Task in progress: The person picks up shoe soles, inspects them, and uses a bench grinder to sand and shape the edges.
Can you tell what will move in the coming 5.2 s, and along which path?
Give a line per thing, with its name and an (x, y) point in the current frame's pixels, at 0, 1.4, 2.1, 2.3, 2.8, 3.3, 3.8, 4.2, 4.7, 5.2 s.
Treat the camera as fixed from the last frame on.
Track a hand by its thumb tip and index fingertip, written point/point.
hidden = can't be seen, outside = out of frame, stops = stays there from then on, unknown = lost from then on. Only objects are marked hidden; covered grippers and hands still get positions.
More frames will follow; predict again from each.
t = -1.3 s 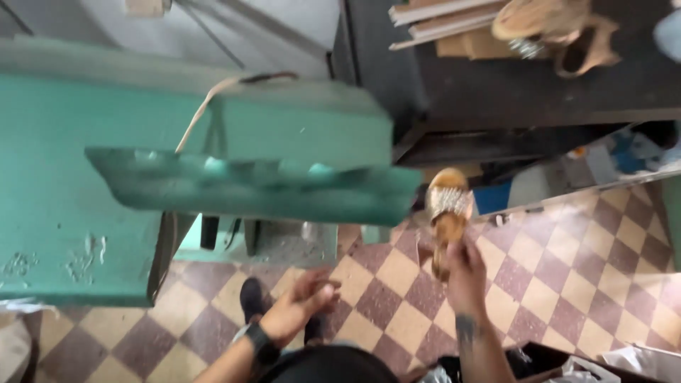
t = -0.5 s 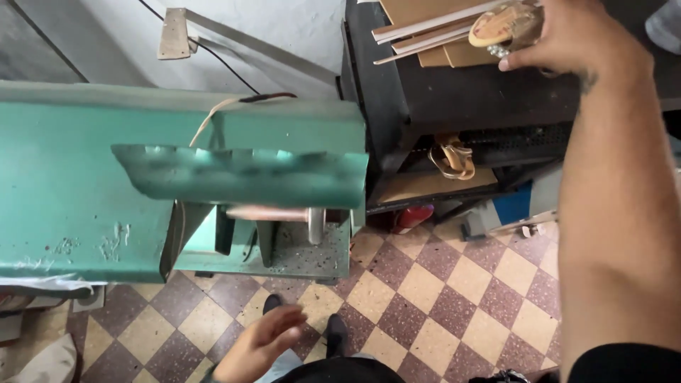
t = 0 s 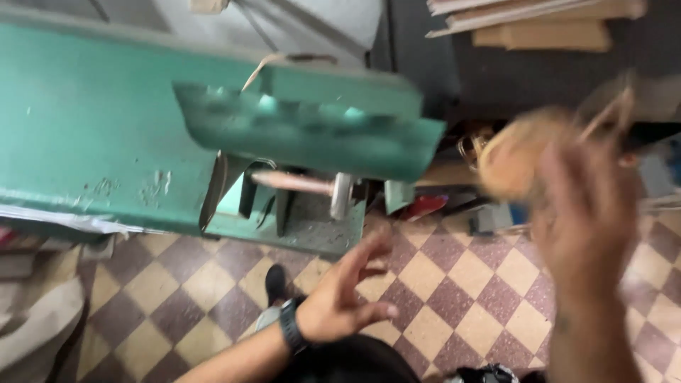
tan sandal with beaded strap: (537, 152) (340, 234) (360, 239) (366, 242) (343, 244) (325, 238) (328, 231) (338, 232) (347, 231) (333, 228)
left hand: (393, 312)/(381, 233) (346, 225)/(333, 219) (364, 233)/(347, 226) (368, 236)/(354, 227) (334, 247)/(329, 235) (314, 253)/(318, 219) (321, 236)/(322, 215) (337, 234)/(330, 219) (346, 248)/(332, 223) (324, 239)/(311, 223)
right hand: (539, 168)/(545, 142) (344, 230)/(350, 223) (366, 238)/(365, 226) (376, 243)/(370, 230) (355, 238)/(348, 223) (336, 234)/(330, 215) (331, 226)/(327, 228) (355, 216)/(343, 226) (342, 237)/(354, 214) (337, 225)/(347, 209)

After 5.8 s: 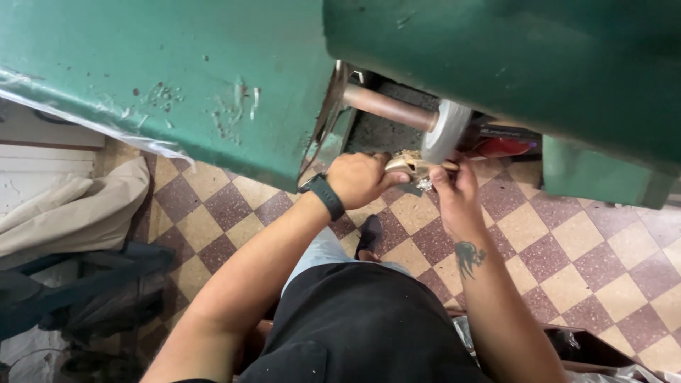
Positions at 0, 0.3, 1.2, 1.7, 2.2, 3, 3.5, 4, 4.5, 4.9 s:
tan sandal with beaded strap: (415, 167) (437, 171) (415, 165) (433, 175) (425, 172) (413, 156) (434, 164) (436, 167) (452, 182) (435, 181)
left hand: (405, 178)/(386, 164) (426, 180)/(404, 164) (387, 164)/(374, 167) (407, 177)/(404, 166) (389, 184)/(360, 157) (403, 160)/(376, 127) (427, 168)/(398, 134) (426, 170)/(397, 130) (456, 186)/(426, 143) (433, 187)/(420, 156)
right hand: (432, 166)/(443, 151) (449, 173)/(456, 156) (436, 173)/(436, 168) (431, 195)/(448, 162) (432, 192)/(456, 159) (434, 175)/(438, 169) (453, 180)/(458, 166) (451, 185)/(461, 166) (476, 201)/(482, 181) (435, 205)/(457, 170)

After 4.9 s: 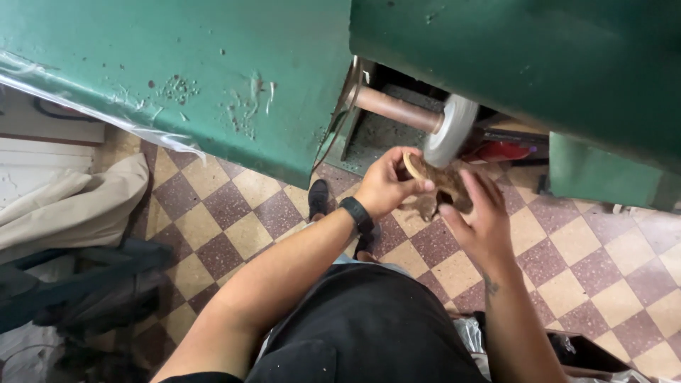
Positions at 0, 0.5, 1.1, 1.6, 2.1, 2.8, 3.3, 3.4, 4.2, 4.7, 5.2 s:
tan sandal with beaded strap: (436, 181) (424, 163) (437, 176) (408, 203) (394, 183) (396, 171) (408, 169) stops
left hand: (434, 188)/(421, 156) (438, 169)/(421, 149) (453, 185)/(431, 165) (398, 218)/(406, 180) (390, 202)/(385, 167) (402, 183)/(394, 167) (410, 178)/(402, 164) (415, 176)/(406, 162) (397, 189)/(392, 153) (394, 197)/(382, 131) (385, 195)/(381, 159)
right hand: (436, 205)/(459, 171) (440, 171)/(440, 180) (453, 184)/(448, 174) (415, 206)/(410, 195) (407, 198)/(415, 158) (413, 171)/(416, 155) (430, 164)/(428, 164) (434, 162)/(431, 163) (435, 173)/(427, 164) (429, 176)/(437, 164) (411, 179)/(443, 158)

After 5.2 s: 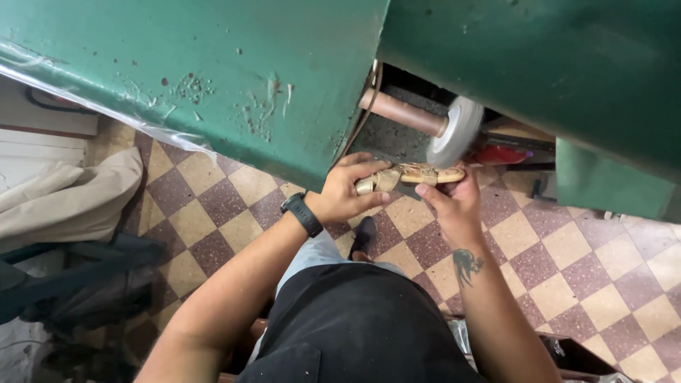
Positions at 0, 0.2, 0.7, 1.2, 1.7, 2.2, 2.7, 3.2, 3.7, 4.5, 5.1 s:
tan sandal with beaded strap: (410, 177) (407, 168) (414, 166) (429, 168) (419, 182) (421, 172) (437, 170) (444, 175) (443, 173) (444, 181) (406, 161)
left hand: (388, 198)/(386, 162) (388, 190)/(384, 154) (403, 186)/(400, 150) (413, 187)/(410, 150) (405, 201)/(400, 151) (407, 185)/(396, 151) (425, 176)/(411, 152) (436, 181)/(425, 165) (433, 177)/(423, 173) (428, 198)/(418, 150) (406, 180)/(385, 126)
right hand: (414, 183)/(447, 163) (415, 176)/(443, 158) (423, 169)/(441, 156) (441, 172)/(469, 161) (421, 206)/(443, 175) (428, 194)/(442, 179) (444, 191)/(455, 187) (452, 193)/(463, 190) (451, 193)/(462, 197) (453, 200)/(469, 190) (410, 186)/(431, 189)

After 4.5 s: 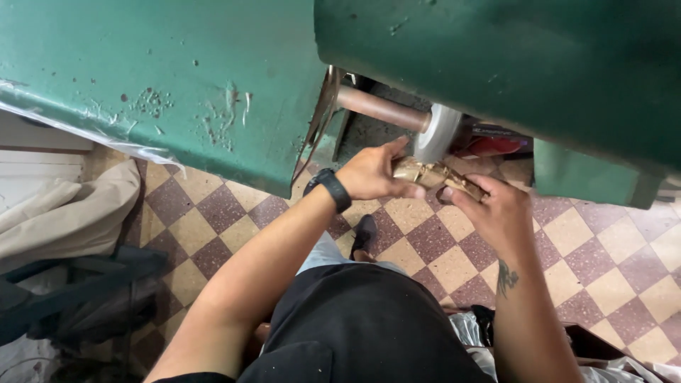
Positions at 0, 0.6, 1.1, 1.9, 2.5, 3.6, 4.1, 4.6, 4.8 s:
tan sandal with beaded strap: (434, 177) (396, 158) (407, 162) (426, 176) (411, 165) (404, 158) (396, 174) (394, 191) (393, 179)
left hand: (418, 194)/(407, 147) (396, 177)/(373, 125) (411, 170)/(394, 138) (430, 181)/(412, 147) (415, 179)/(407, 134) (406, 168)/(395, 143) (382, 193)/(370, 145) (375, 190)/(373, 169) (390, 195)/(374, 149)
right hand: (444, 194)/(460, 184) (400, 183)/(422, 185) (410, 180)/(425, 186) (431, 190)/(440, 192) (410, 188)/(435, 161) (413, 181)/(435, 190) (397, 204)/(434, 165) (410, 207)/(424, 172) (420, 205)/(430, 179)

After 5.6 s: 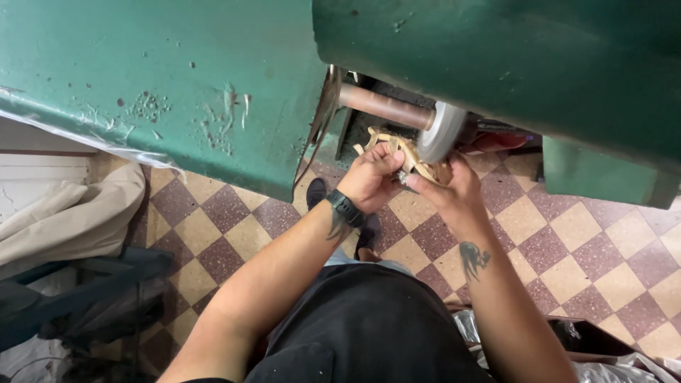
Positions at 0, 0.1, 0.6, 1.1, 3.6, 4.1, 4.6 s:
tan sandal with beaded strap: hidden hidden hidden hidden (675, 304) outside outside
tan sandal with beaded strap: (410, 157) (408, 154) (409, 156) (410, 161) (605, 234) outside outside
left hand: (409, 150)/(405, 151) (410, 149)/(404, 151) (414, 153)/(409, 157) (417, 161)/(412, 158) (605, 242)/(612, 220) outside outside
right hand: (395, 181)/(424, 156) (402, 179)/(426, 158) (406, 178)/(423, 154) (411, 183)/(423, 159) (671, 333)/(667, 324) outside outside

